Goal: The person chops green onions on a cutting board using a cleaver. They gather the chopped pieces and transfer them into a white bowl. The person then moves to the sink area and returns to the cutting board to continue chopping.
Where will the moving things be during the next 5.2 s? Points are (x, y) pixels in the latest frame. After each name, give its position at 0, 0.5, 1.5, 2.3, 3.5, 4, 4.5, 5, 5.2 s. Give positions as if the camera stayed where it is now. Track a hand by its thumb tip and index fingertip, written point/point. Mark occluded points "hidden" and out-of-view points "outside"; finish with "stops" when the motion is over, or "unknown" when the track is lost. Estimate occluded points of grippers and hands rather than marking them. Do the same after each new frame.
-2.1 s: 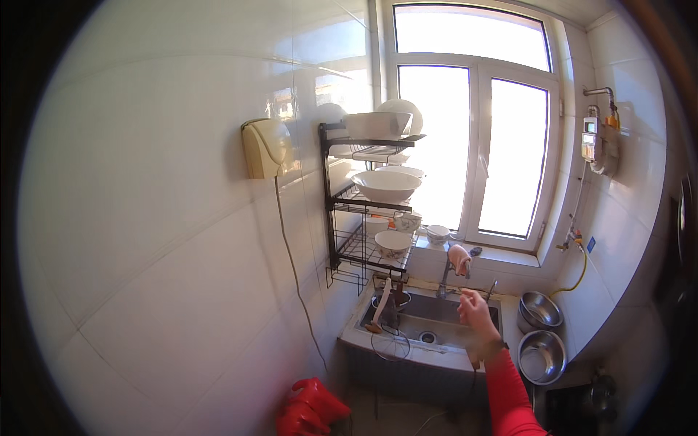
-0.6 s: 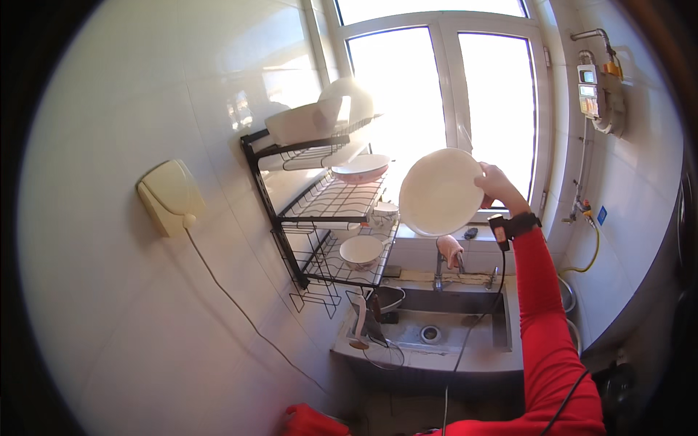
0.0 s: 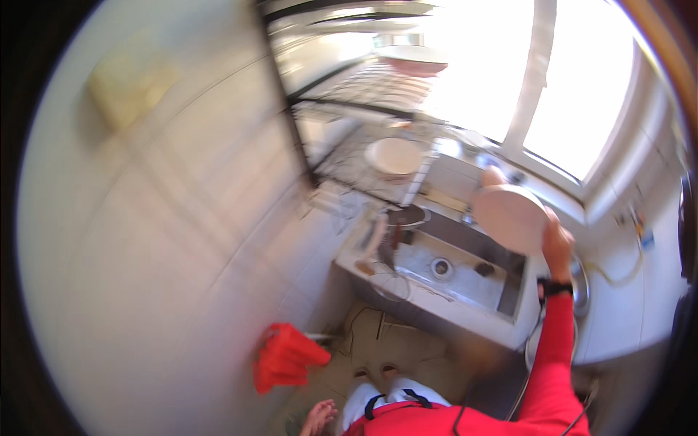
large white bowl: (510, 219) (416, 292) outside hidden hidden hidden hidden hidden hidden
left hand: (329, 406)/(331, 402) outside/(323, 435) outside unknown
right hand: (549, 224)/(547, 211) (458, 261)/(455, 245) outside unknown

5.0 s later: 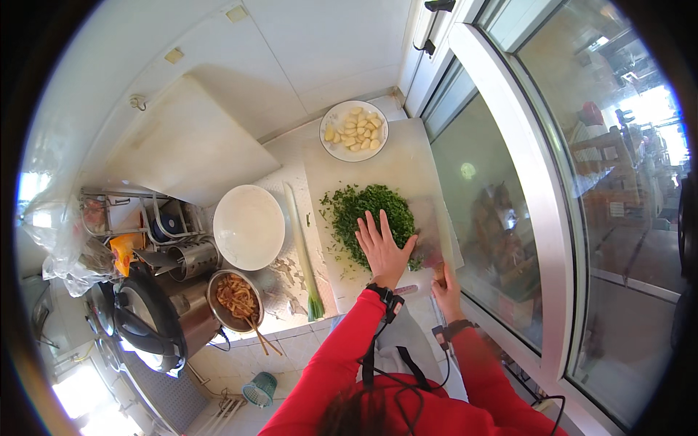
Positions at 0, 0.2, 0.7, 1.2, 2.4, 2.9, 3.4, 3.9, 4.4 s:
cleaver with wooden handle: (428, 237) (416, 244) (429, 236) (360, 222) (261, 199) (268, 202) (264, 211) (262, 213) (247, 196)
chopped green onions: (369, 221) (367, 221) (377, 221) (327, 209) (251, 220) (239, 230) (246, 225) (246, 235) (246, 235)
left hand: (412, 237)/(381, 209) (417, 234)/(393, 205) (432, 233)/(422, 209) (349, 208)/(327, 192) (248, 227)/(236, 222) (265, 204)/(236, 200) (232, 218)/(223, 220) (227, 209)/(211, 208) (241, 214)/(226, 213)
right hand: (432, 283)/(443, 260) (420, 282)/(428, 259) (431, 283)/(438, 259) (382, 260)/(380, 231) (304, 223)/(288, 199) (305, 240)/(296, 213) (313, 242)/(300, 215) (317, 242)/(299, 216) (297, 235)/(284, 208)

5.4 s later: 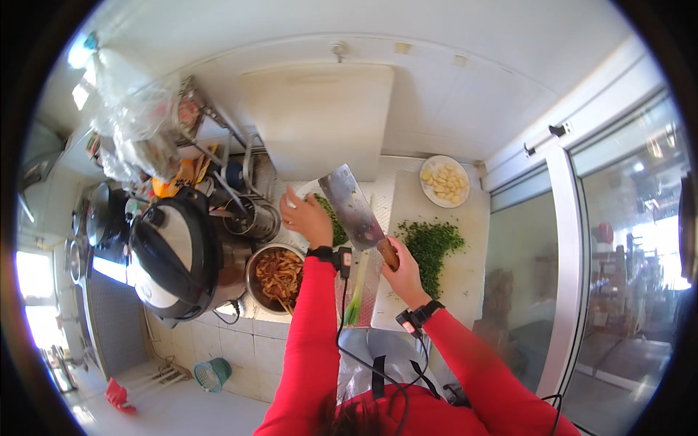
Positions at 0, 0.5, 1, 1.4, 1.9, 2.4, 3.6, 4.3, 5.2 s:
cleaver with wooden handle: (352, 209) (481, 259) (466, 252) (437, 259) (463, 252) (362, 204) (340, 203) (339, 199) (336, 197)
chopped green onions: (330, 220) (330, 220) (436, 256) (432, 251) (456, 237) (327, 213) (277, 235) stops
left hand: (310, 194)/(290, 186) (400, 235)/(391, 217) (429, 236)/(415, 218) (440, 238)/(421, 219) (460, 225)/(438, 206) (342, 185)/(317, 178) (307, 194)/(295, 192) (318, 199)/(304, 194) (325, 195)/(309, 184)
right hand: (387, 265)/(391, 239) (478, 304)/(491, 288) (464, 292)/(474, 276) (438, 295)/(447, 276) (467, 288)/(474, 264) (386, 238)/(386, 212) (384, 242)/(379, 218) (381, 244)/(378, 220) (378, 246)/(377, 219)

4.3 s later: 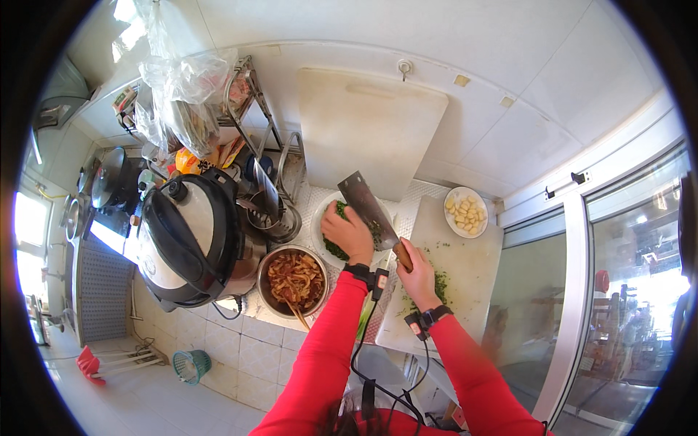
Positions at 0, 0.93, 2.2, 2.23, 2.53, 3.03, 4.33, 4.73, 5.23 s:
cleaver with wooden handle: (369, 213) (366, 210) (379, 196) (377, 198) (365, 207) (454, 266) (434, 315) (446, 290) (390, 226)
chopped green onions: (347, 231) (347, 231) (347, 231) (347, 231) (347, 231) (347, 231) (447, 281) (452, 275) (356, 227)
left hand: (347, 208)/(334, 202) (355, 206)/(343, 192) (345, 221)/(328, 209) (347, 218)/(330, 206) (366, 205)/(349, 190) (357, 224)/(344, 206) (437, 303)/(421, 283) (445, 280)/(425, 261) (357, 209)/(341, 210)
right hand: (402, 263)/(403, 239) (399, 264)/(403, 238) (398, 259)/(410, 232) (398, 259)/(409, 232) (393, 268)/(398, 242) (459, 321)/(472, 303) (425, 354)/(435, 341) (443, 338)/(452, 321) (403, 255)/(407, 237)

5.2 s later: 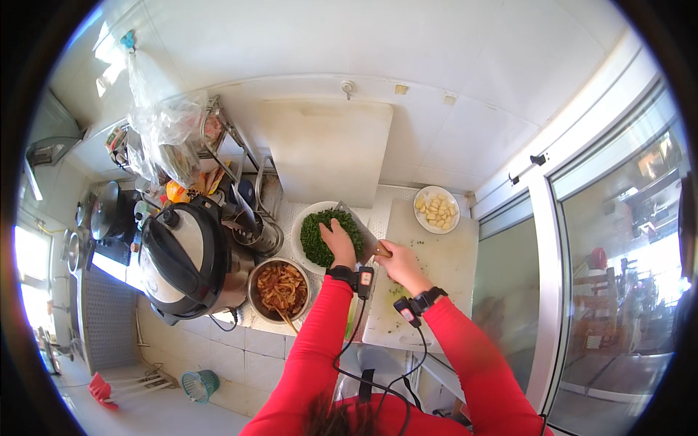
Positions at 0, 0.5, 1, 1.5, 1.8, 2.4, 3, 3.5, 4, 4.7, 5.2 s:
cleaver with wooden handle: (360, 231) (356, 231) (364, 237) (361, 227) (355, 227) (419, 259) (453, 293) (405, 278) (387, 256) (363, 242) (436, 250)
left hand: (331, 219)/(319, 222) (359, 229)/(344, 210) (350, 212)/(345, 194) (320, 215)/(310, 206) (345, 216)/(340, 204) (327, 224)/(311, 211) (400, 269)/(385, 250) (413, 276)/(396, 254) (382, 241)/(374, 220) (317, 221)/(303, 214) (328, 222)/(311, 212)
right hand: (375, 256)/(378, 239) (374, 247)/(375, 238) (383, 247)/(380, 229) (396, 250)/(396, 232) (384, 250)/(386, 232) (442, 299)/(448, 284) (448, 326)/(455, 320) (406, 318)/(412, 310) (400, 295)/(405, 282) (394, 277)/(400, 264) (456, 280)/(459, 268)

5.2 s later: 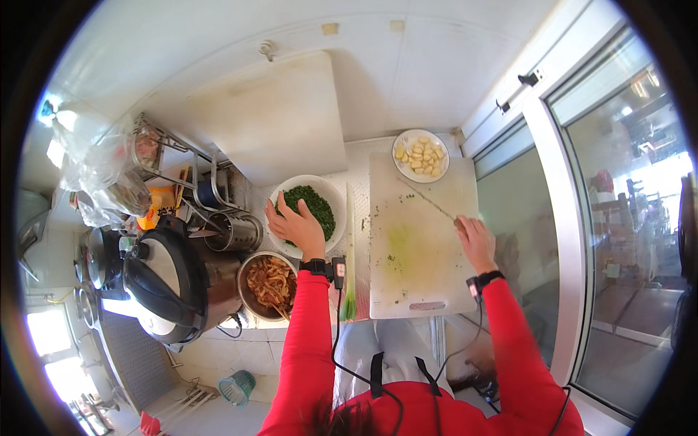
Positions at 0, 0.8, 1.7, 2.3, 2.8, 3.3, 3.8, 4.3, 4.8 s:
cleaver with wooden handle: (430, 202) (405, 278) (421, 278) (387, 254) (352, 221) (326, 192) (349, 220) (329, 236) (350, 224)
left hand: (300, 200)/(279, 195) (309, 215)/(296, 205) (399, 284)/(377, 267) (393, 248)/(374, 223) (289, 191)/(271, 179) (284, 205)/(280, 199) (328, 230)/(321, 208) (363, 233)/(360, 205) (334, 217)/(319, 195)
right hand: (459, 232)/(460, 218) (446, 282)/(442, 277) (438, 316)/(442, 304) (410, 292)/(412, 275) (396, 258)/(396, 239) (367, 234)/(366, 216) (389, 234)/(380, 231) (381, 235)/(374, 235) (398, 218)/(390, 223)

